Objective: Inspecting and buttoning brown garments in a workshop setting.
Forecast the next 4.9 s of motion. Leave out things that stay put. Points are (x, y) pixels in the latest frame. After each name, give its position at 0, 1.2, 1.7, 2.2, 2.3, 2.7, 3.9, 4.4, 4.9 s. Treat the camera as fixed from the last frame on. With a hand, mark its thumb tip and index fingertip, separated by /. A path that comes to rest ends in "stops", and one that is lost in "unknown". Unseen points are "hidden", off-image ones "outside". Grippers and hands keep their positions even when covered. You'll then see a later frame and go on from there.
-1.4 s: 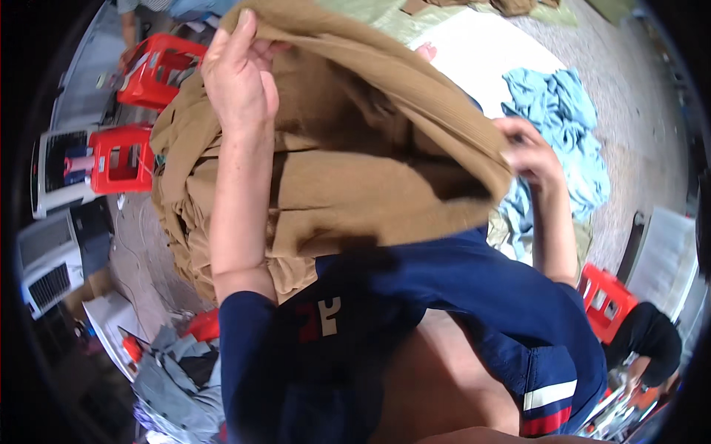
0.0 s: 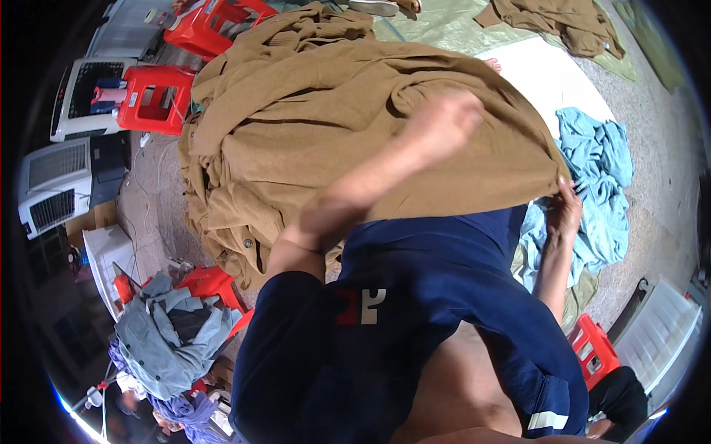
brown buttoned cardigan: (389, 133) (422, 134) (419, 146) (440, 134) (439, 131) (449, 133) (445, 142) (447, 146) (464, 135)
small black thread snips: hidden (503, 199) (560, 149) (512, 216) (494, 221) (475, 200) (497, 214) (508, 185) (492, 231)
left hand: (475, 117)/(477, 109) (482, 178)/(477, 172) (368, 147)/(363, 143) (438, 101)/(428, 80) (466, 146)/(461, 142) (457, 172)/(459, 155) (399, 163)/(415, 147) (358, 137)/(362, 128) (491, 166)/(483, 166)
right hand: (559, 177)/(562, 179) (490, 202)/(480, 190) (529, 149)/(526, 136) (499, 180)/(493, 167) (484, 181)/(481, 173) (464, 174)/(465, 168) (482, 179)/(490, 177) (502, 192)/(504, 177) (488, 188)/(492, 178)

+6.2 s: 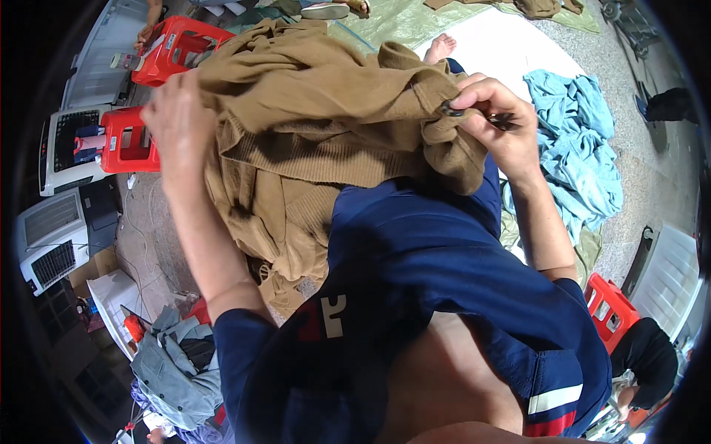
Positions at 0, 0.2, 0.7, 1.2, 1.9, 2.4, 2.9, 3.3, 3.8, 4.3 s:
brown buttoned cardigan: (350, 117) (369, 119) (379, 117) (382, 112) (375, 114) (411, 117) (405, 116) (391, 123) (381, 124) (375, 108)
small black thread snips: (501, 121) (474, 128) (442, 156) (432, 141) (438, 133) (447, 145) (453, 154) (458, 161) (472, 149) (426, 217)
left hand: (193, 98)/(204, 66) (412, 113)/(422, 86) (404, 108)/(409, 109) (406, 136)/(405, 116) (408, 147)/(400, 122) (406, 153)/(394, 133) (388, 122)/(385, 111) (308, 114)/(308, 107) (278, 114)/(277, 107) (439, 132)/(436, 123)
right hand: (460, 119)/(456, 106) (444, 127)/(436, 117) (426, 130)/(424, 120) (413, 132)/(410, 107) (415, 136)/(415, 121) (402, 148)/(407, 135) (402, 127)/(409, 120) (445, 167)/(451, 158) (451, 151)/(451, 137) (427, 188)/(424, 178)

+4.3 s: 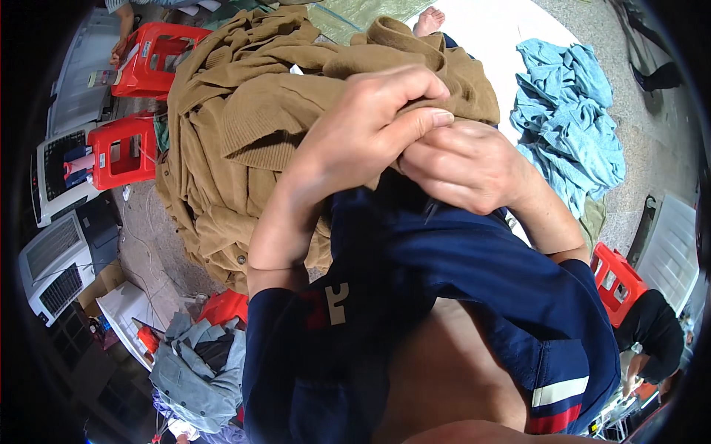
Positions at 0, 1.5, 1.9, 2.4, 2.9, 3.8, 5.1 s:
small black thread snips: (431, 206) (446, 128) (454, 127) (450, 157) (481, 107) (430, 164) (444, 119)
left hand: (439, 115)/(435, 106) (408, 142)/(392, 118) (407, 133)/(393, 122) (394, 141)/(391, 123) (392, 123)/(395, 108) (383, 139)/(379, 127) (393, 132)/(392, 130)
right hand: (430, 175)/(426, 165) (418, 128)/(422, 117) (428, 119)/(438, 116) (419, 134)/(433, 134) (447, 92)/(453, 74) (415, 145)/(420, 134) (435, 129)/(439, 111)

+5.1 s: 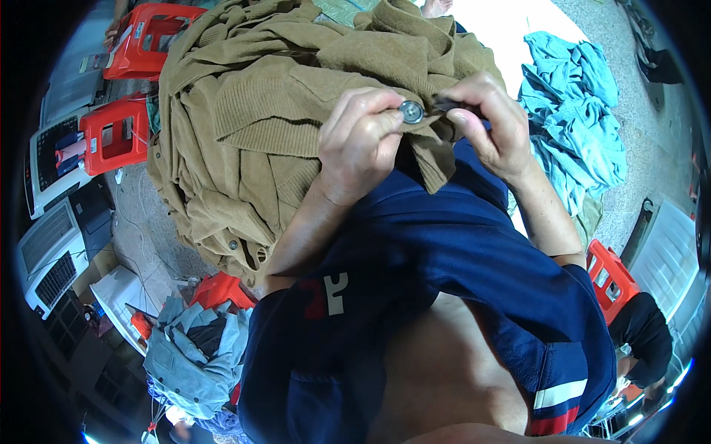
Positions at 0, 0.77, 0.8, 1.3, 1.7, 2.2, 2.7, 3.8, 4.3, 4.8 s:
brown buttoned cardigan: (367, 89) (372, 84) (368, 84) (374, 92) (356, 87) (362, 83) (356, 79) outside hidden hidden
small black thread snips: (453, 107) (415, 111) (418, 105) (536, 37) (442, 176) (425, 158) (425, 119) hidden hidden hidden
left hand: (398, 116)/(398, 115) (348, 41)/(336, 35) (347, 42)/(336, 35) (310, 105)/(309, 103) (371, 81)/(376, 93) (390, 130)/(376, 95) (385, 129)/(366, 112) (245, 110)/(242, 107) (237, 248)/(192, 225) (148, 203)/(54, 313)
right hand: (443, 117)/(449, 98) (391, 118)/(398, 101) (391, 116)/(397, 101) (534, 49)/(533, 34) (412, 128)/(407, 116) (389, 129)/(395, 115) (389, 125)/(392, 106) unknown

